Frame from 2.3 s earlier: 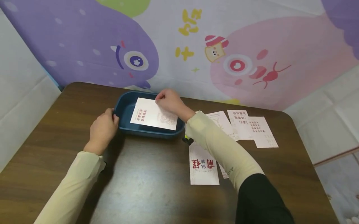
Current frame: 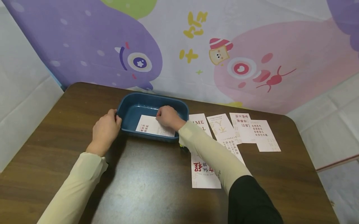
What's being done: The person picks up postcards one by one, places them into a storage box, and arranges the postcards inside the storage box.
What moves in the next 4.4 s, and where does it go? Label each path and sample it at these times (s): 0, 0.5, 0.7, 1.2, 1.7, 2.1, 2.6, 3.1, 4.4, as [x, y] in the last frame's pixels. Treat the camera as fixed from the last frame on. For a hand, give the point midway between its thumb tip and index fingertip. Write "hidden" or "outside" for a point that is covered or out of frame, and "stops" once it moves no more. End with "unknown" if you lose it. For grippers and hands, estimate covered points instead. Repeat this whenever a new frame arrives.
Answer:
white postcard with long lines of text and gold characters: [232, 151] [232, 151] [232, 151] [232, 151] [232, 151] [232, 151] [232, 151] [232, 151] [233, 160]
right hand: [156, 118] [159, 116] [160, 115] [167, 113] [179, 114] [196, 118] [217, 128] [231, 140] [233, 150]

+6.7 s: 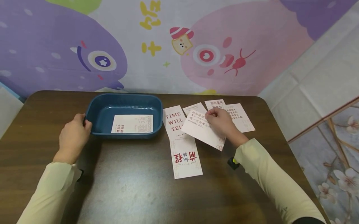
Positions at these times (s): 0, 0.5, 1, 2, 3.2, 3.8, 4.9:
white postcard with long lines of text and gold characters: [204, 129] [197, 124] [189, 121] [173, 116] [153, 112] [147, 112] [136, 113]
right hand: [203, 115] [196, 110] [186, 106] [169, 102] [149, 98] [143, 98] [133, 99]

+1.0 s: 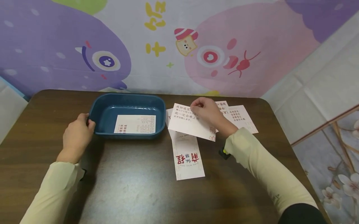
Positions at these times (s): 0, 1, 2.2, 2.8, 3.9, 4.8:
white postcard with long lines of text and gold characters: [192, 122] [176, 117] [157, 113] [150, 113] [140, 113] [133, 115]
right hand: [189, 107] [172, 103] [153, 99] [147, 98] [137, 99] [130, 101]

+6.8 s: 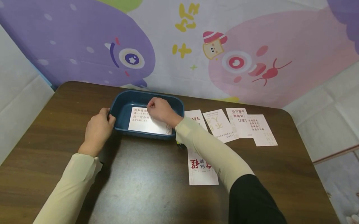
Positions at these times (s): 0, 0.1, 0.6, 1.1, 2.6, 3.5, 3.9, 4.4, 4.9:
right hand: [149, 108] [149, 108] [150, 111] [150, 113] [151, 117] [156, 114] [158, 115] [161, 115] [167, 114]

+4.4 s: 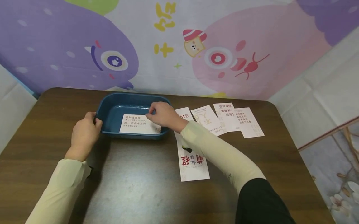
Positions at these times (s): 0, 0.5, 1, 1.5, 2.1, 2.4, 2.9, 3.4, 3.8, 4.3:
white postcard with large red and blue characters: [193, 160] [193, 160] [193, 160] [193, 160] [193, 160] [193, 160] [193, 160] [194, 159] [199, 158] [202, 160]
right hand: [149, 115] [154, 114] [162, 114] [175, 119] [190, 126] [197, 132] [200, 140] [198, 146] [200, 145] [201, 144]

